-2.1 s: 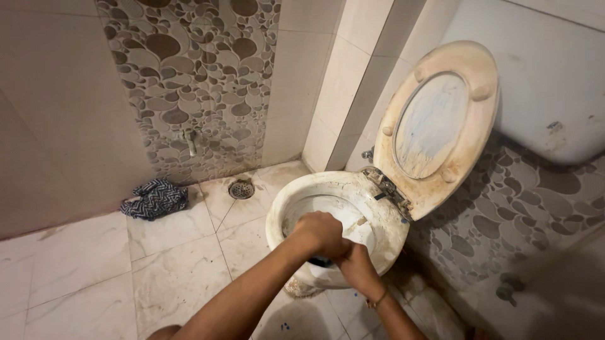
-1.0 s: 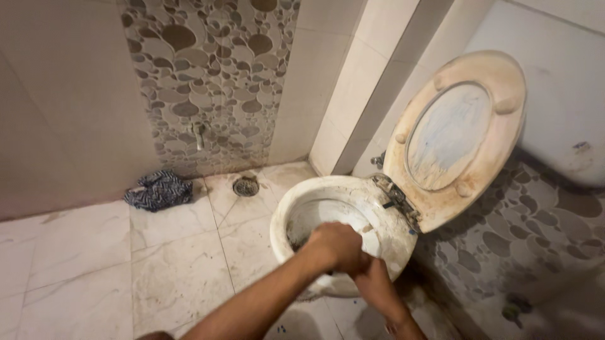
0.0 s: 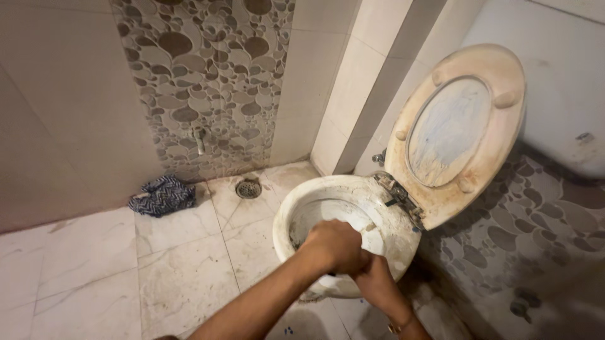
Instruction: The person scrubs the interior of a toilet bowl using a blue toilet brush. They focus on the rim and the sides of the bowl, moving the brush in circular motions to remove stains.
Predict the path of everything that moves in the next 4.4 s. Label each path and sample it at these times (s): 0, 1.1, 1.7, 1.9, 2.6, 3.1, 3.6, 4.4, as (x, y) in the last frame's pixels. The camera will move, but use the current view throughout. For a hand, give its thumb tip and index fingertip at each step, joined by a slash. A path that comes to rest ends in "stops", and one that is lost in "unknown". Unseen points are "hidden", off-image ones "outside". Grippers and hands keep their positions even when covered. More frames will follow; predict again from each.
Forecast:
left hand: (363, 260)/(343, 253) (359, 260)/(341, 256) (363, 262)/(342, 254) (362, 257)/(342, 251) (359, 262)/(343, 247) (350, 264)/(339, 247) (348, 261)/(339, 248) (345, 257)/(340, 248)
right hand: (347, 263)/(346, 260) (345, 265)/(344, 263) (346, 262)/(345, 260) (345, 262)/(343, 261) (343, 258)/(345, 257) (336, 257)/(335, 253) (336, 259)/(335, 255) (336, 259)/(336, 259)

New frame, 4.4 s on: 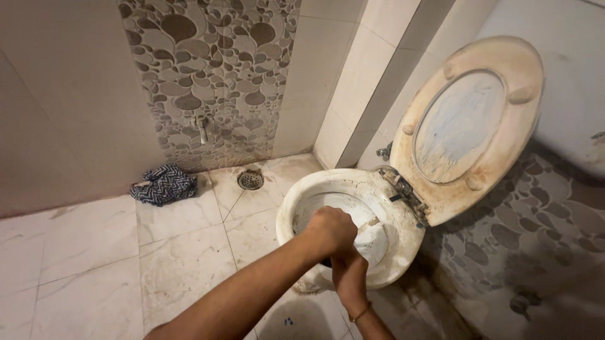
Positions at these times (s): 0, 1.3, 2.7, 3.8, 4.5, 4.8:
blue toilet brush: (326, 262) (316, 264) hidden (316, 255) (336, 239) (336, 238)
left hand: (344, 254)/(339, 245) (337, 240)/(331, 232) (324, 233)/(319, 233) (329, 240)/(318, 236) stops
right hand: (334, 256)/(334, 256) (327, 241)/(328, 242) (319, 242)/(319, 242) (320, 250)/(319, 249) (316, 247)/(316, 247) (317, 245)/(317, 244)

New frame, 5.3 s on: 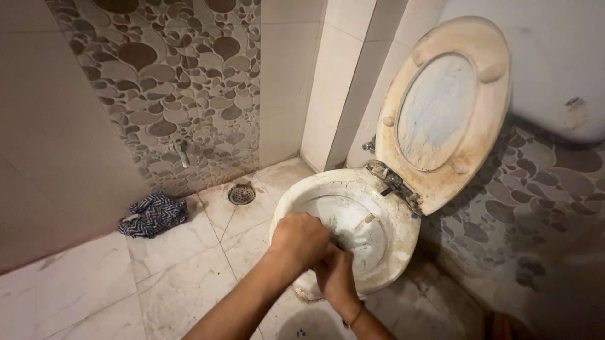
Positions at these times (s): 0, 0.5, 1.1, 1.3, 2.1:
blue toilet brush: (336, 243) (332, 245) (328, 267) (333, 270) (341, 270)
left hand: (319, 241)/(309, 242) (316, 250)/(305, 251) (325, 247)/(314, 247) (335, 247)/(323, 249) (346, 243)/(332, 247)
right hand: (311, 250)/(311, 252) (312, 258)/(313, 257) (321, 259)/(319, 256) (329, 259)/(327, 257) (339, 255)/(337, 251)

